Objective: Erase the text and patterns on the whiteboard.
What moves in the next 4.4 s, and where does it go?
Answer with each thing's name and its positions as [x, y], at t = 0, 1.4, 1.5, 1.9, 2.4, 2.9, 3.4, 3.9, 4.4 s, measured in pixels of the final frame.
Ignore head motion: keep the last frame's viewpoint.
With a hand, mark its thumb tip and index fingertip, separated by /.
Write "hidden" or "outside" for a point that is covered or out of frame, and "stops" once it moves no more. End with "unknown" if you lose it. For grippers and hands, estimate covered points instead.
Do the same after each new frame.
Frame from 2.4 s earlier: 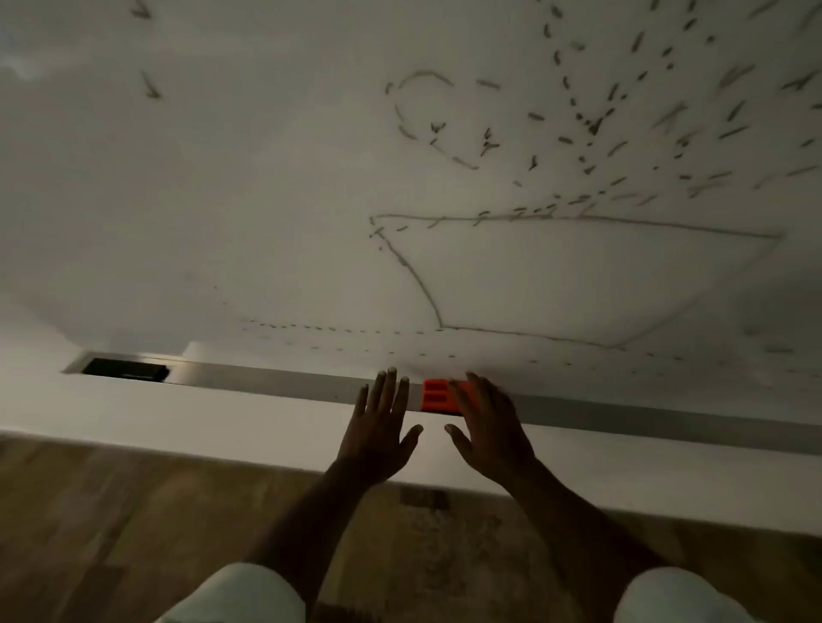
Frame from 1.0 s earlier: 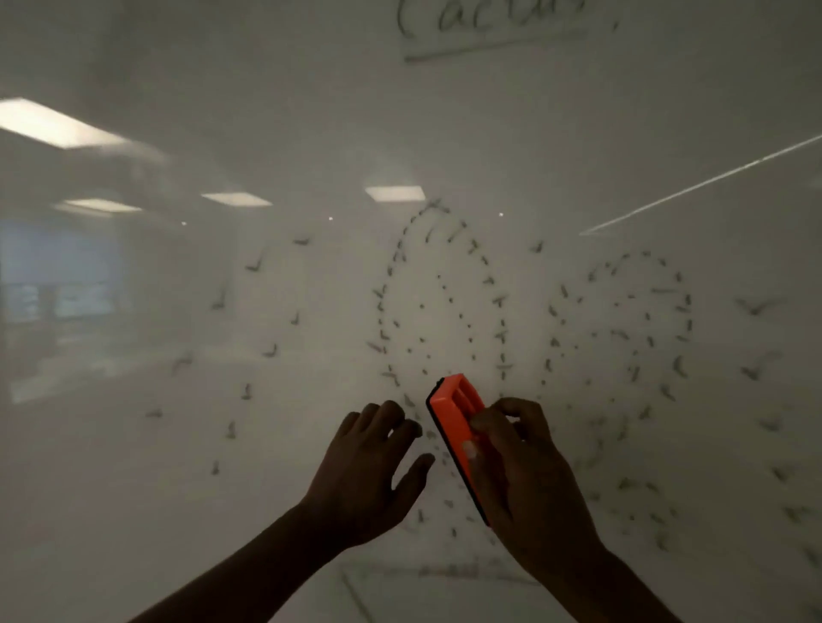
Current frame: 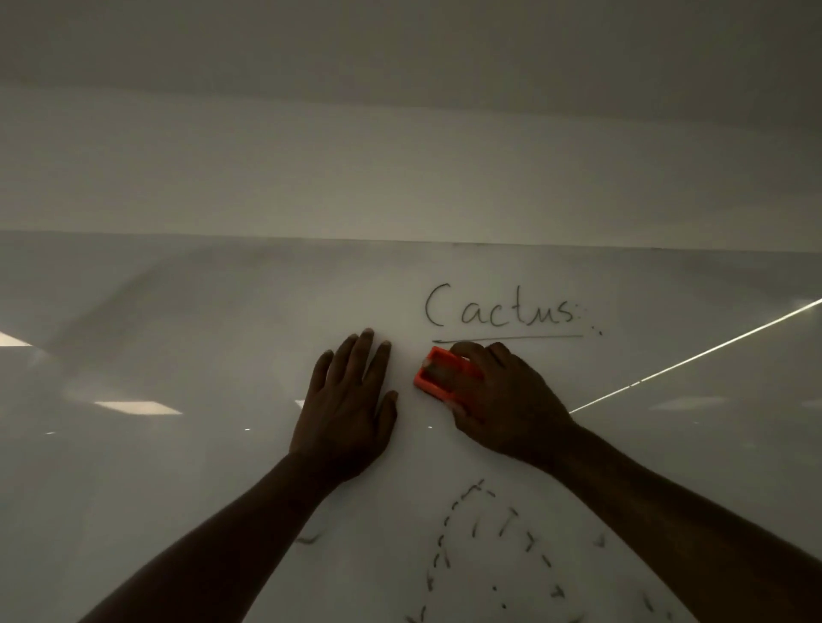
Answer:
orange whiteboard eraser: [456, 382] [503, 370] [541, 349] [501, 317] [548, 424] [464, 566] outside [307, 517] [274, 509]
left hand: [393, 391]/[383, 341] [449, 379]/[422, 351] [456, 380]/[429, 348] [456, 381]/[433, 340] [452, 378]/[432, 339] [331, 410]/[323, 367] [319, 415]/[318, 371] [203, 439]/[199, 393] [195, 445]/[194, 399]
right hand: [449, 401]/[434, 360] [501, 388]/[485, 345] [550, 346]/[536, 307] [507, 326]/[499, 291] [542, 441]/[526, 391] [460, 582]/[442, 526] outside [261, 579]/[283, 507] [256, 529]/[279, 464]

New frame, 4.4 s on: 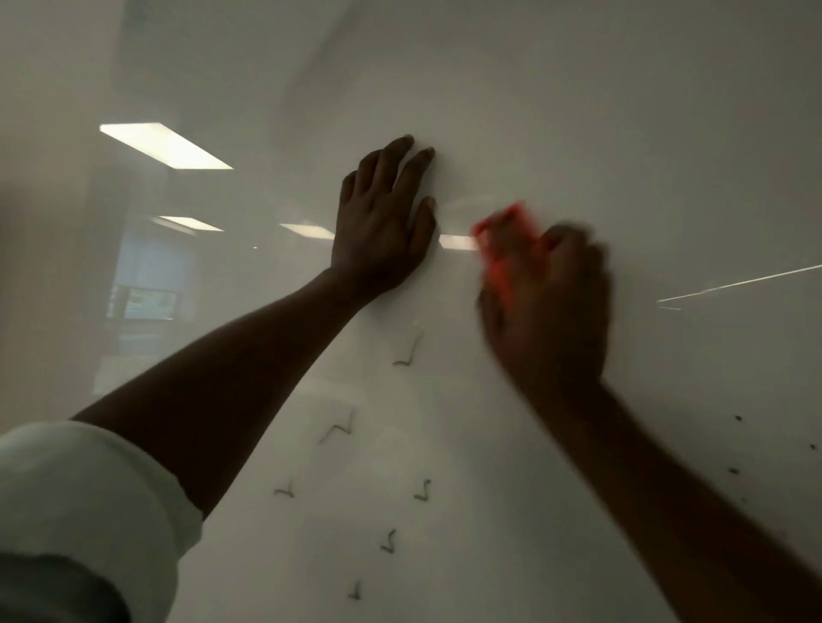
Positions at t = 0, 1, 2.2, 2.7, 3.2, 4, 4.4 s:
orange whiteboard eraser: [515, 261] [383, 363] [648, 337] [765, 449] outside outside outside
left hand: [424, 200]/[417, 153] [319, 287]/[313, 241] [320, 290]/[317, 244] [699, 300]/[705, 257] [708, 301]/[705, 257] outside outside
right hand: [493, 279]/[518, 219] [383, 376]/[368, 325] [616, 346]/[658, 282] [769, 461]/[782, 389] [816, 480]/[793, 411] outside outside

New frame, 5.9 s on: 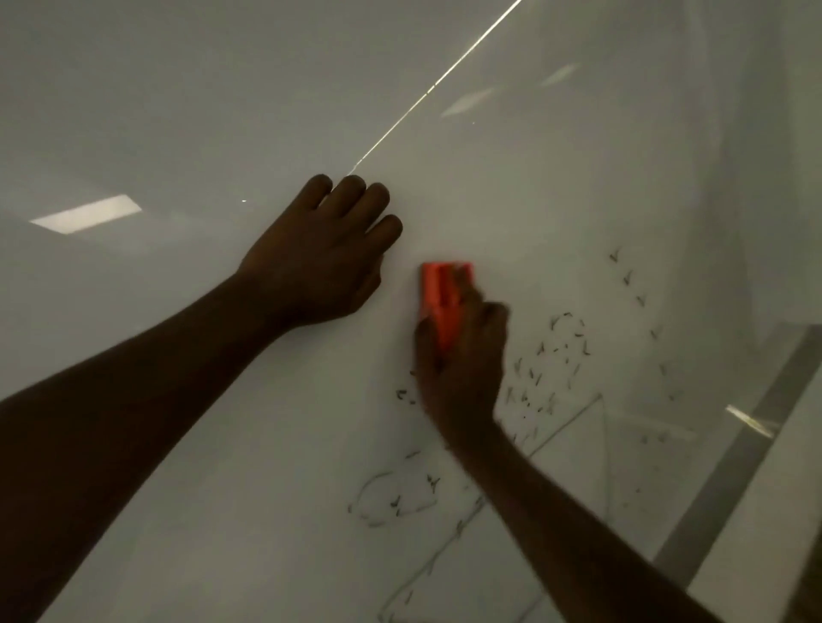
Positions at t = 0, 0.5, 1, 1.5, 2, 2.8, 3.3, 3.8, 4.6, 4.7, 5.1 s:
orange whiteboard eraser: [446, 313] [498, 375] [482, 439] [514, 361] [465, 473] [582, 328] [620, 305] [670, 347] [610, 321] [641, 364] [619, 380]
left hand: [368, 249]/[368, 219] [368, 249]/[370, 218] [412, 313]/[424, 292] [400, 287]/[418, 277] [454, 339]/[463, 318] [476, 311]/[483, 297] [514, 261]/[523, 245] [563, 289]/[571, 275] [596, 292]/[592, 284] [600, 298]/[596, 296] [621, 309]/[617, 307]
right hand: [403, 344]/[443, 295] [482, 369]/[521, 345] [470, 435]/[501, 407] [501, 347]/[542, 310] [459, 470]/[483, 424] [564, 306]/[602, 283] [627, 281]/[658, 271] [676, 324]/[702, 320] [606, 322]/[630, 300] [626, 361]/[650, 342] [621, 360]/[646, 349]

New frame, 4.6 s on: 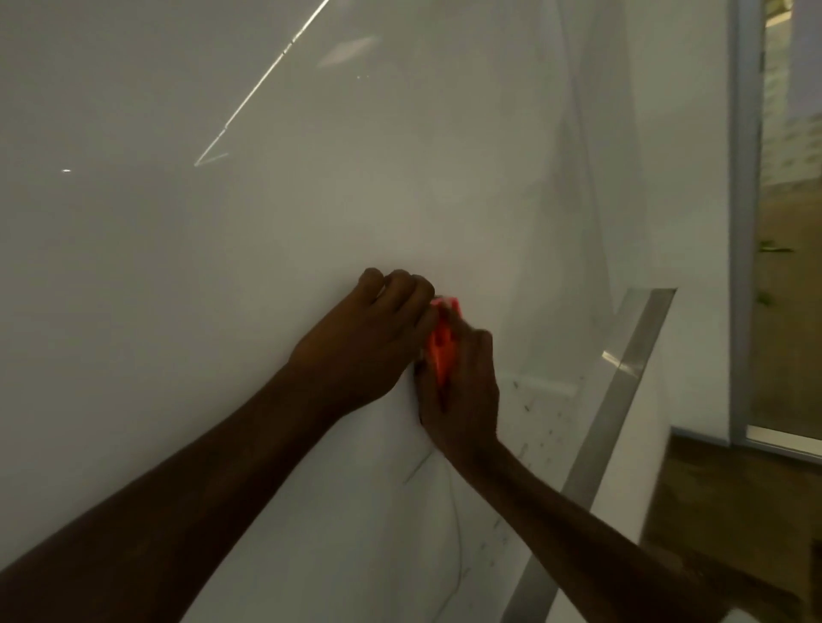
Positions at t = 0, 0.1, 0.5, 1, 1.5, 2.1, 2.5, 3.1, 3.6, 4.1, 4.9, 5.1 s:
orange whiteboard eraser: [442, 349] [485, 390] [460, 417] [420, 464] [489, 516] [497, 506] [534, 519] [553, 476] [567, 389] [584, 403] [509, 502] [415, 538]
left hand: [405, 327]/[407, 310] [412, 334]/[415, 325] [446, 340]/[449, 330] [452, 340]/[449, 339] [458, 340]/[453, 336] [463, 339]/[458, 333] [469, 343]/[467, 334] [489, 350]/[481, 344] [499, 352]/[491, 347] [502, 352]/[493, 348] [418, 448]/[418, 440] [388, 470]/[384, 461]
right hand: [434, 353]/[465, 317] [469, 390]/[495, 361] [459, 394]/[490, 371] [397, 461]/[438, 419] [484, 500]/[522, 483] [492, 494]/[525, 474] [535, 499]/[552, 486] [557, 462]/[574, 458] [568, 388]/[590, 378] [586, 386]/[600, 385] [506, 490]/[539, 474] [396, 553]/[443, 502]

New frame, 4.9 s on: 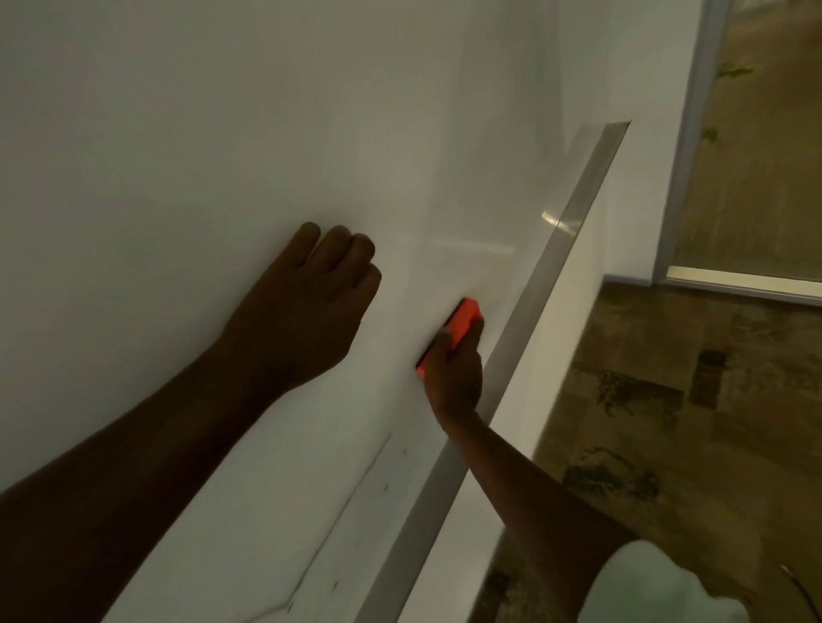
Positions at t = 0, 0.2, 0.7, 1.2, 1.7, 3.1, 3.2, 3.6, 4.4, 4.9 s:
orange whiteboard eraser: [450, 339] [350, 377] [184, 483] [212, 509] [185, 542] outside outside outside outside outside
left hand: [338, 283]/[339, 276] [300, 305]/[295, 298] outside outside outside outside outside outside outside outside
right hand: [447, 328]/[479, 310] [331, 394]/[377, 340] [125, 544]/[188, 450] [171, 521]/[233, 473] [167, 567]/[203, 505] outside outside outside outside outside

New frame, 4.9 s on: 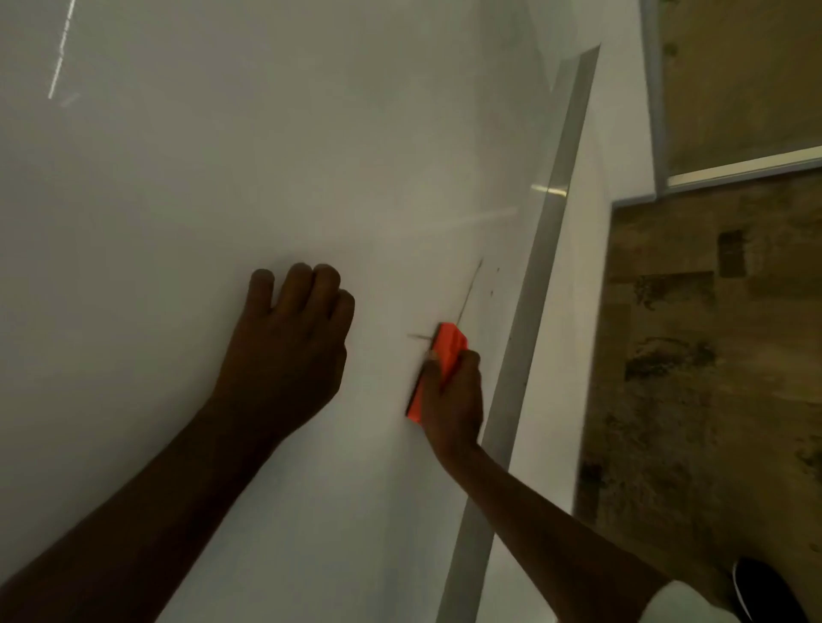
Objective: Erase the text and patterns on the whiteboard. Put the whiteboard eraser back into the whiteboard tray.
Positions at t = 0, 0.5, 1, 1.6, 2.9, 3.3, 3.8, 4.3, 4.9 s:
orange whiteboard eraser: [437, 371] [471, 334] [508, 291] [510, 270] [465, 216] [443, 227] [503, 326] [511, 369] [511, 371]
left hand: [320, 327]/[314, 300] [359, 300]/[354, 273] [384, 293]/[378, 258] [387, 289]/[385, 255] [359, 259]/[349, 214] [358, 258]/[346, 211] [355, 257]/[342, 208] [453, 385]/[448, 354] [492, 412]/[467, 376]
right hand: [422, 350]/[439, 346] [468, 317]/[482, 320] [508, 271]/[516, 280] [511, 258]/[523, 264] [455, 220]/[469, 203] [431, 236]/[443, 222] [509, 342]/[497, 324] [529, 377]/[497, 380] [540, 388]/[506, 382]

